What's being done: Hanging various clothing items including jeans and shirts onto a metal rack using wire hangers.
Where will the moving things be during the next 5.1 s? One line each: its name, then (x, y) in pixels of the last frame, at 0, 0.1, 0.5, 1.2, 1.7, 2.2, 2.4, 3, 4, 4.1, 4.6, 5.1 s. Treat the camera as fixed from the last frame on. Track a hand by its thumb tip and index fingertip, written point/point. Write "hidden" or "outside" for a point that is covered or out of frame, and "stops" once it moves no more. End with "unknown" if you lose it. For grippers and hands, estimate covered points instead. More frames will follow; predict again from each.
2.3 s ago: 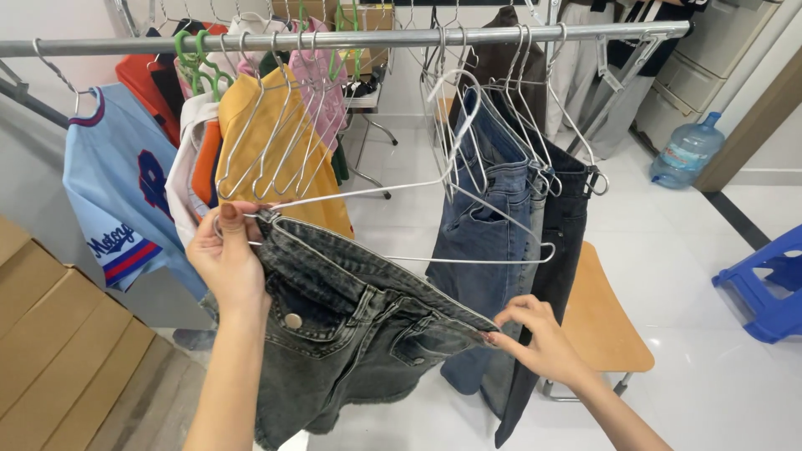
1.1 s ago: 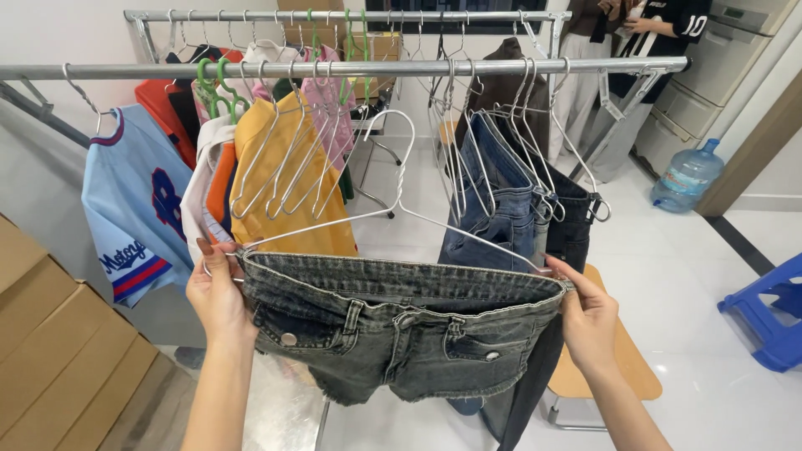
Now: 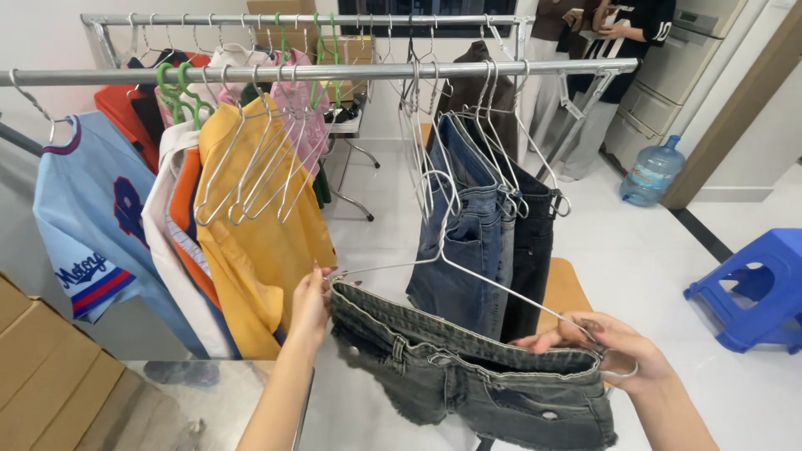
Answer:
dark grey denim shorts: (470, 382) (493, 385) (529, 385) (498, 324) (487, 316) (462, 298) (442, 262) (429, 234) stops
silver wire hanger: (441, 269) (455, 277) (492, 277) (484, 232) (481, 223) (458, 205) (451, 165) (445, 134) (440, 145) stops
bunch of empty wire hangers: (426, 144) (426, 144) (426, 144) (432, 152) (437, 158) (408, 151) (392, 150) (398, 160) (405, 148) stops
left hand: (316, 265)/(331, 269) (342, 263)/(352, 269) (417, 216)/(400, 216) (451, 187)/(421, 194) (460, 181)/(459, 188) (415, 180)/(420, 181) (397, 180)/(402, 181) (408, 187)/(408, 193) (363, 263)/(356, 260) (361, 283)/(360, 280) (263, 436)/(255, 441) outside
right hand: (591, 331)/(589, 345) (600, 348)/(604, 361) (575, 353)/(576, 363) (541, 289)/(539, 298) (531, 273)/(528, 281) (499, 254)/(495, 260) (479, 225)/(480, 235) (447, 179)/(445, 188) (452, 260)/(453, 222) (449, 273)/(445, 238) (367, 368)/(350, 360) outside

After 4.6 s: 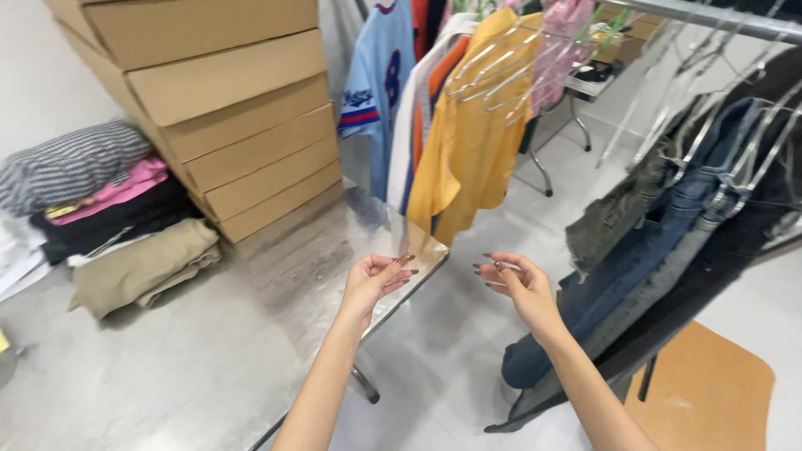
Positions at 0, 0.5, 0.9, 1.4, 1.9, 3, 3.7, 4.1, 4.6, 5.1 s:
khaki shorts: (144, 269) (144, 269) (144, 269) (144, 269) (150, 262) (340, 245) (536, 283) (580, 286) (550, 262) (534, 291)
left hand: (402, 263)/(394, 264) (217, 301)/(209, 300) (106, 332)/(108, 335) (106, 302)/(100, 326) (121, 285)/(127, 304) (298, 324)/(218, 256) (463, 296)/(491, 268) (504, 284)/(532, 241) (467, 201)/(462, 206) (479, 219)/(476, 230)
right hand: (499, 268)/(489, 255) (310, 281)/(304, 273) (236, 284)/(247, 284) (224, 242)/(258, 251) (206, 240)/(221, 247) (411, 224)/(409, 221) (571, 258)/(552, 275) (614, 293)/(596, 286) (605, 306)/(644, 284) (618, 292)/(604, 256)

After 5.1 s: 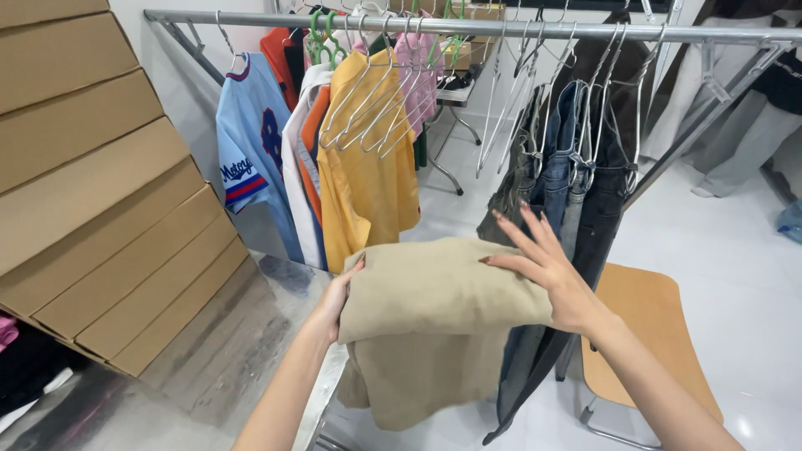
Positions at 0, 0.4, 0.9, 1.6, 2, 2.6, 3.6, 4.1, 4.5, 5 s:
khaki shorts: (432, 319) (455, 306) (468, 329) (439, 290) (442, 329) (483, 311) (488, 340) (485, 320) (461, 331) (439, 322)
left hand: (370, 258)/(376, 267) (351, 258)/(372, 260) (413, 290)/(420, 248) (397, 225)/(392, 219) (401, 223)/(418, 250) (478, 293)/(460, 240) (360, 296)/(342, 293) (341, 307)/(339, 293) (309, 257)/(320, 246) (338, 228)/(338, 227)
right hand: (505, 290)/(484, 259) (522, 256)/(531, 235) (523, 251)/(510, 266) (516, 286)/(579, 203) (491, 289)/(496, 264) (506, 260)/(497, 258) (636, 221)/(622, 219) (634, 206)/(626, 198) (619, 210)/(592, 205) (582, 254)/(569, 259)

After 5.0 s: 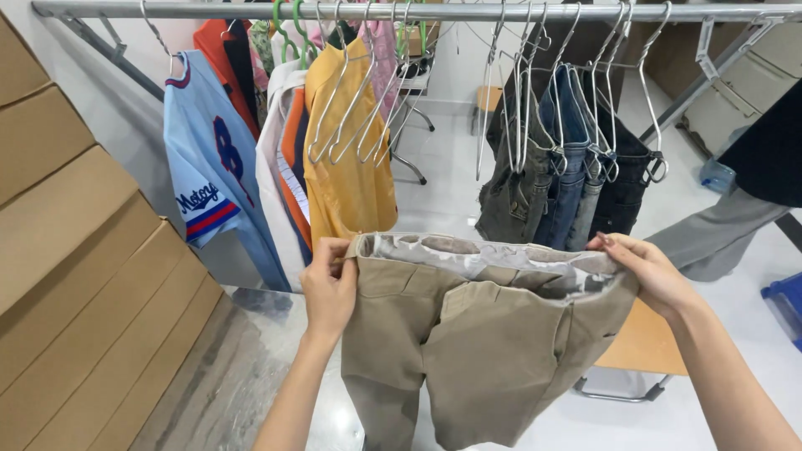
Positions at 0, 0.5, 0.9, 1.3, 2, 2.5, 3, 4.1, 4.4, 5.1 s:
khaki shorts: (476, 338) (408, 294) (405, 278) (405, 276) (414, 305) (437, 323) (449, 329) (523, 364) (520, 363) (551, 360)
silver wire hanger: (399, 98) (399, 98) (391, 101) (426, 99) (491, 126) (576, 244) (647, 289) (710, 294) (695, 284) (677, 288)
left hand: (349, 253)/(350, 251) (393, 219)/(401, 212) (376, 215)/(383, 207) (384, 208)/(393, 201) (401, 228)/(418, 219) (396, 225)/(400, 181) (427, 240)/(440, 239) (519, 264)/(527, 255) (527, 265)/(539, 255) (577, 252)/(569, 233)
right hand: (605, 242)/(589, 249) (443, 173)/(435, 170) (375, 140)/(381, 146) (420, 129)/(423, 137) (520, 153)/(501, 152) (659, 300)/(619, 308) (747, 335)/(705, 350) (717, 264)/(694, 293) (713, 249)/(690, 281) (681, 250)/(665, 281)

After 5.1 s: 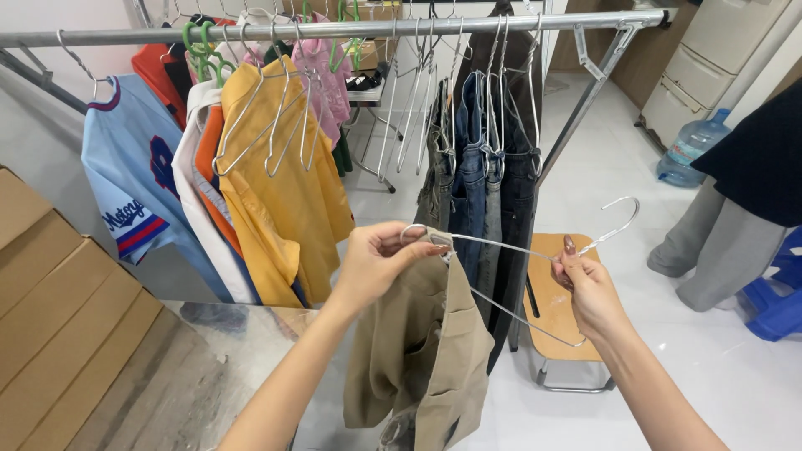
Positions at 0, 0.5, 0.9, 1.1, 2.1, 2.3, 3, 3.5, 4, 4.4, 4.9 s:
khaki shorts: (420, 351) (411, 338) (408, 320) (404, 310) (419, 341) (410, 333) (419, 319) (413, 326) (423, 352) (438, 358) (440, 362)
silver wire hanger: (526, 276) (505, 245) (502, 217) (486, 202) (414, 192) (419, 197) (423, 192) (390, 191) (386, 218) (405, 228) (408, 229)
left hand: (442, 248)/(438, 231) (392, 198)/(410, 203) (377, 186)/(393, 191) (347, 179)/(364, 184) (229, 185)/(253, 188) (235, 191)/(257, 195) (250, 205)/(270, 206) (233, 212)/(250, 214) (248, 228)/(263, 229) (269, 238)/(280, 242) (275, 239)/(286, 240)
right hand: (568, 242)/(556, 272) (535, 235)/(569, 213) (438, 310)/(460, 255) (479, 314)/(484, 249) (605, 341)/(571, 315) (567, 312)/(566, 280) (578, 268)/(578, 242) (582, 271)/(562, 246) (572, 306)/(540, 307) (583, 319)/(520, 298) (590, 318)/(544, 299)

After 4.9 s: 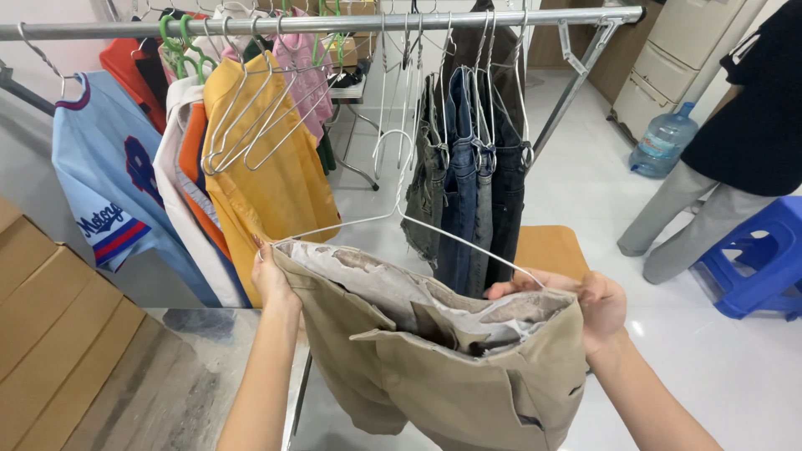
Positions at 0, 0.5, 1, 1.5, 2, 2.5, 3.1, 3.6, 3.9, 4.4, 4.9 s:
khaki shorts: (439, 357) (444, 367) (451, 374) (457, 344) (443, 304) (451, 288) (438, 266) (410, 232) (416, 239) (411, 266) (411, 266)
silver wire hanger: (401, 225) (417, 239) (414, 250) (441, 212) (438, 170) (443, 155) (426, 122) (420, 89) (418, 98) (415, 108) (415, 108)
bunch of empty wire hangers: (401, 94) (401, 94) (401, 94) (401, 94) (404, 106) (404, 106) (367, 105) (356, 110) stops
left hand: (263, 241)/(274, 242) (277, 239)/(286, 240) (332, 201)/(325, 199) (386, 163)/(368, 162) (422, 137)/(410, 153) (415, 138)/(422, 148) (376, 133)/(382, 142) (366, 133)/(375, 144) (363, 136)/(367, 144) (350, 147)/(334, 143) (289, 195)/(278, 176)
right hand: (586, 305)/(541, 289) (516, 286)/(499, 296) (472, 304)/(444, 295) (453, 263)/(439, 248) (448, 212)/(436, 202) (455, 197)/(442, 189) (439, 169)/(427, 158) (418, 112)/(411, 101) (413, 132)/(405, 122) (413, 133)/(425, 105) (382, 168)/(378, 139)

